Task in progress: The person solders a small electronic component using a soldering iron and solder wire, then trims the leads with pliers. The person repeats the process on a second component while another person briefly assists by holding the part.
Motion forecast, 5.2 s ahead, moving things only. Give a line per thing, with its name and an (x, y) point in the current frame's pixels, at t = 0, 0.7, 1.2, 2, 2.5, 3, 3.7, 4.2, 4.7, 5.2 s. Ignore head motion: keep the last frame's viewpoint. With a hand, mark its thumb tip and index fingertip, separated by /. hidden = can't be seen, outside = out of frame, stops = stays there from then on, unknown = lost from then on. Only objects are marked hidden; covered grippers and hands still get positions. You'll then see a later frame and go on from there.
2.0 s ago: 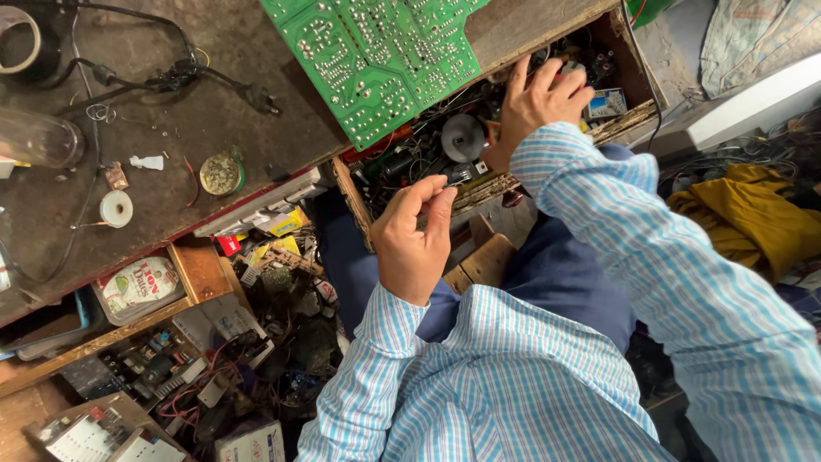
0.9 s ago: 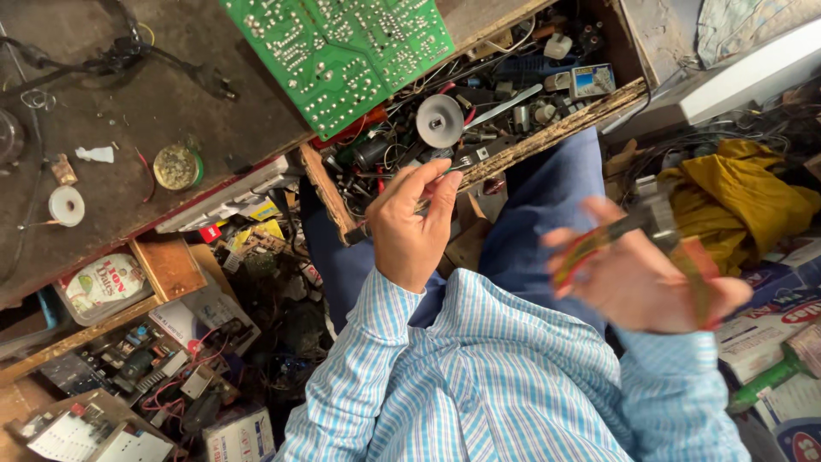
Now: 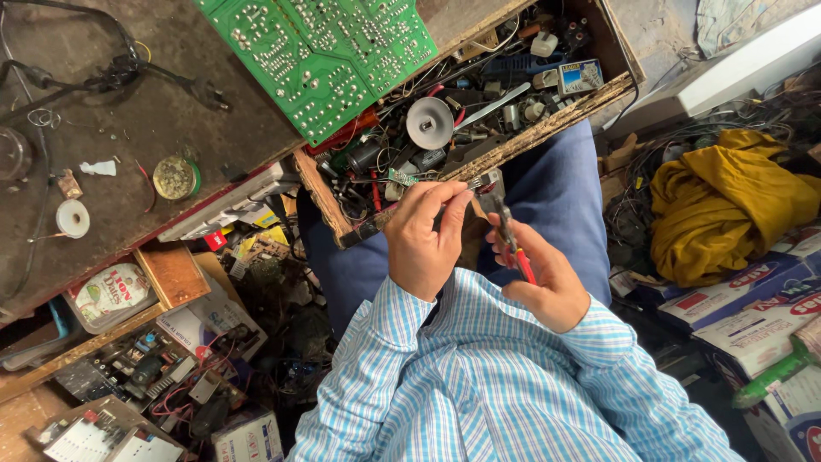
red and yellow cutting pliers: (508, 235) (494, 237) (492, 238) (491, 232) (489, 217) (485, 206) (538, 199) (542, 215) (538, 224) (533, 73)
small three-legged transistor: (480, 182) (470, 192) (470, 195) (468, 183) (461, 152) (454, 144) hidden hidden hidden hidden
left hand: (465, 193)/(460, 184) (455, 204)/(450, 196) (452, 207)/(447, 200) (453, 193)/(448, 186) (452, 161)/(448, 157) (452, 150)/(450, 148) (422, 112)/(419, 100) (459, 133)/(462, 111) (474, 118)/(471, 107) (346, 110)/(343, 100)
right hand: (509, 295)/(492, 219) (482, 292)/(465, 213) (472, 291)/(462, 212) (474, 278)/(460, 207) (476, 252)/(460, 182) (479, 243)/(461, 176) (543, 232)/(501, 156) (550, 239)/(547, 154) (558, 236)/(556, 158) (531, 74)/outside

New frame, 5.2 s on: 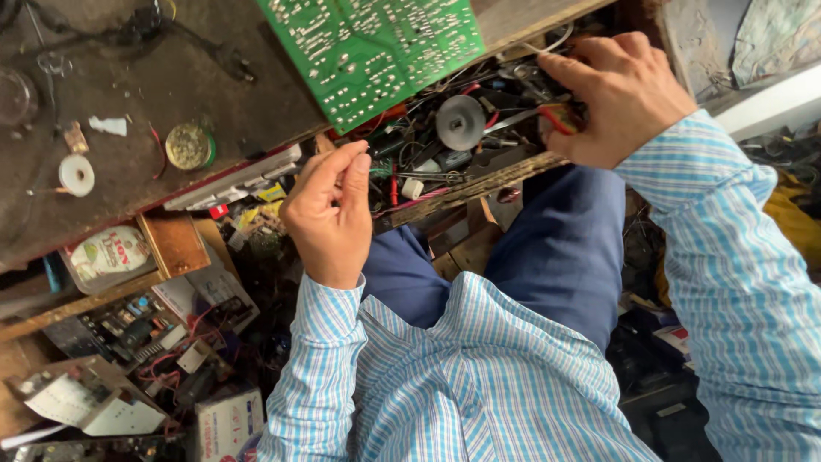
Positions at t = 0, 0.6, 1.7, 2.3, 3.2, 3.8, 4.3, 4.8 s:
red and yellow cutting pliers: (554, 109) (549, 73) stops
small three-legged transistor: hidden hidden hidden hidden hidden (450, 133) (470, 141) (515, 180)
metal tweezers: (430, 176) (430, 176) (546, 87) (494, 109) (549, 94) (568, 173) (607, 213) (590, 197)
left hand: (363, 156)/(361, 144) (294, 107)/(275, 84) (251, 101)/(235, 85) (248, 94)/(233, 79) (262, 101)/(246, 84) (434, 139)/(443, 129) (454, 135)/(473, 118) (509, 183)/(513, 159)
right hand: (553, 135)/(548, 55) (402, 59)/(403, 51) (378, 32)/(370, 8) (352, 66)/(352, 54) (374, 54)/(387, 24) (482, 153)/(516, 137) (628, 223)/(632, 211) (622, 237)/(622, 194)

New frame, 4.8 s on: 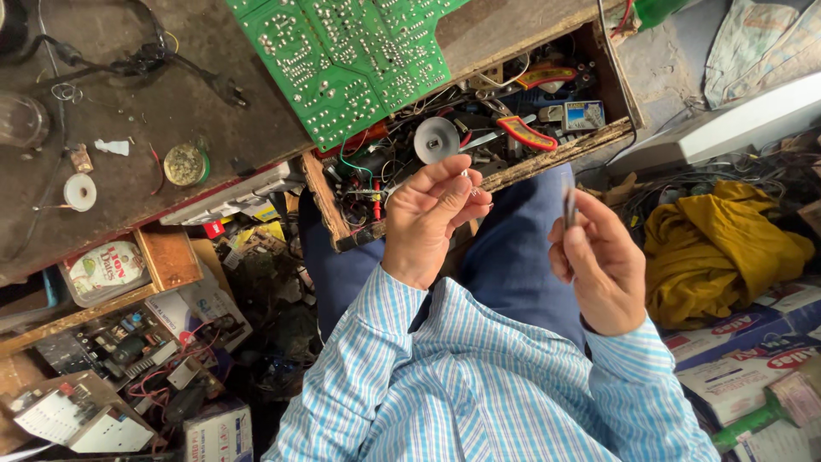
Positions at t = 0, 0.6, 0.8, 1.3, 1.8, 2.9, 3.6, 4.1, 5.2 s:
small three-legged transistor: (470, 181) (471, 201) (477, 207) (486, 216) (490, 215) (473, 190) (478, 195) (486, 205) (482, 205)
metal tweezers: (568, 208) (546, 233) (535, 230) (528, 231) (533, 231) (563, 261) (525, 245) (515, 244) (529, 256)
left hand: (463, 184)/(467, 162) (477, 208)/(472, 195) (482, 213)/(475, 199) (489, 221)/(483, 204) (494, 219)/(487, 204) (471, 192)/(474, 173) (469, 194)/(476, 177) (475, 206)/(484, 188) (475, 205)/(484, 189)
right hand: (571, 232)/(569, 192) (528, 232)/(541, 212) (523, 232)/(535, 211) (523, 236)/(529, 217) (525, 234)/(531, 218) (537, 246)/(555, 233) (506, 238)/(518, 220) (500, 237)/(509, 223) (510, 245)/(520, 232)

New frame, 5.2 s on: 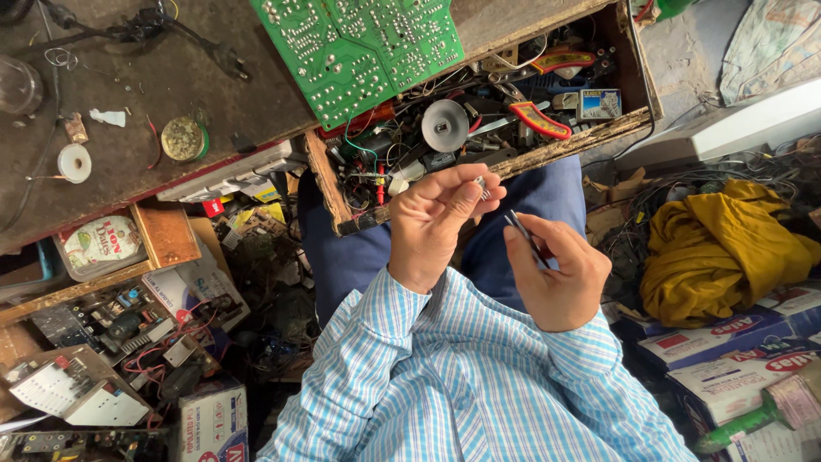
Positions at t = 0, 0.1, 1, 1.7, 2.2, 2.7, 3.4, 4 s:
small three-legged transistor: (482, 187) (479, 184) (456, 174) hidden hidden (278, 100) stops
metal tweezers: (529, 240) (536, 243) (540, 219) (512, 185) (517, 135) (493, 131) stops
wooden drawer full of tools and parts: (480, 123) (480, 123) (480, 123) (480, 123) (480, 123) (480, 123) (477, 71) (473, 61)
short green wire: (353, 145) (353, 145) (353, 145) (353, 145) (353, 145) (295, 88) (241, 143) (193, 174)
tiny green circuit board: (367, 178) (367, 178) (367, 178) (367, 178) (367, 178) (326, 164) (264, 141) hidden
left hand: (475, 184)/(485, 168) (473, 183)/(483, 167) (415, 163)/(429, 152) (177, 38)/(172, 32) (147, 24)/(139, 16) (278, 91)/(276, 80) (241, 155)/(215, 140) (157, 189)/(157, 187)
right hand: (510, 229)/(521, 215) (515, 231)/(525, 218) (499, 216)/(501, 195) (334, 138)/(330, 115) (335, 59)/(324, 42) (401, 129)/(452, 84) (395, 125)/(490, 70) (377, 128)/(423, 89)

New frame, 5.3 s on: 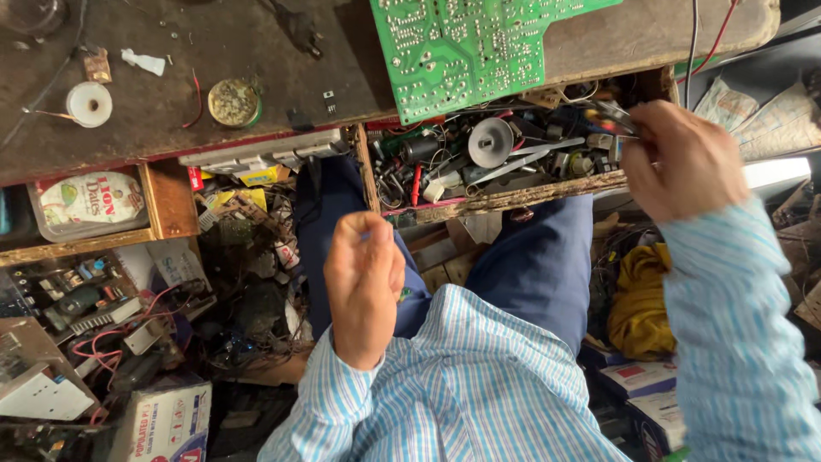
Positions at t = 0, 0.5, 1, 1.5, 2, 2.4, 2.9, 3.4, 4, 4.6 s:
red and yellow cutting pliers: (616, 123) (490, 306) (535, 290) (499, 268) (496, 270) (484, 264) (556, 191) (548, 148) stops
short green wire: (395, 263) (462, 238) (457, 203) (476, 244) (478, 246) (477, 238) (475, 227) (473, 216) (534, 208) (533, 115)
tiny green circuit board: (404, 294) (474, 269) hidden hidden hidden hidden hidden hidden hidden hidden
left hand: (383, 228)/(389, 231) (469, 182)/(474, 189) (454, 210)/(457, 206) (472, 262)/(467, 252) (480, 266)/(476, 255) (472, 228)/(474, 272) (439, 211)/(442, 258) (456, 235)/(469, 268) (536, 285)/(538, 274) (566, 251)/(523, 195)
right hand: (633, 138)/(629, 128) (498, 346)/(484, 281) (528, 314)/(505, 299) (490, 297)/(501, 249) (493, 294)/(501, 257) (475, 296)/(487, 254) (538, 221)/(569, 174) (508, 261)/(561, 201) (582, 231)/(613, 214) (646, 176)/(673, 159)

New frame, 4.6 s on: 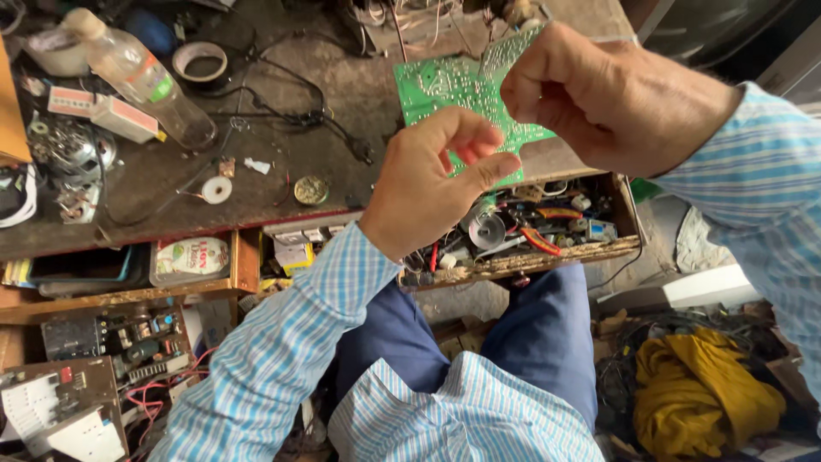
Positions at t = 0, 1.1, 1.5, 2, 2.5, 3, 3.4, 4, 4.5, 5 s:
wooden drawer full of tools and parts: (513, 231) (513, 231) (513, 231) (513, 231) (518, 194) (496, 186) (484, 167) stops
short green wire: (503, 139) (507, 138) (521, 136) (451, 157) (403, 172) (310, 150) (257, 139) (239, 139) (226, 125) (233, 112)
yellow soldering iron: hidden hidden hidden hidden hidden hidden (455, 199) (481, 153) (322, 60) (321, 85)
left hand: (512, 164)/(491, 146) (515, 154)/(483, 153) (504, 162)/(505, 170) (452, 179)/(443, 186) (393, 181)/(388, 183) (304, 160)/(298, 153) (252, 147)/(249, 148) (238, 140)/(236, 143) (230, 119)/(228, 125) (232, 108)/(231, 114)
right hand: (532, 114)/(532, 96) (558, 113)/(555, 104) (566, 105)/(586, 110) (597, 189)/(614, 205) (466, 206)/(545, 184) (422, 176)/(447, 170) (454, 191)/(444, 199) (495, 180)/(471, 172) (344, 66)/(341, 58) (327, 78)/(339, 76)

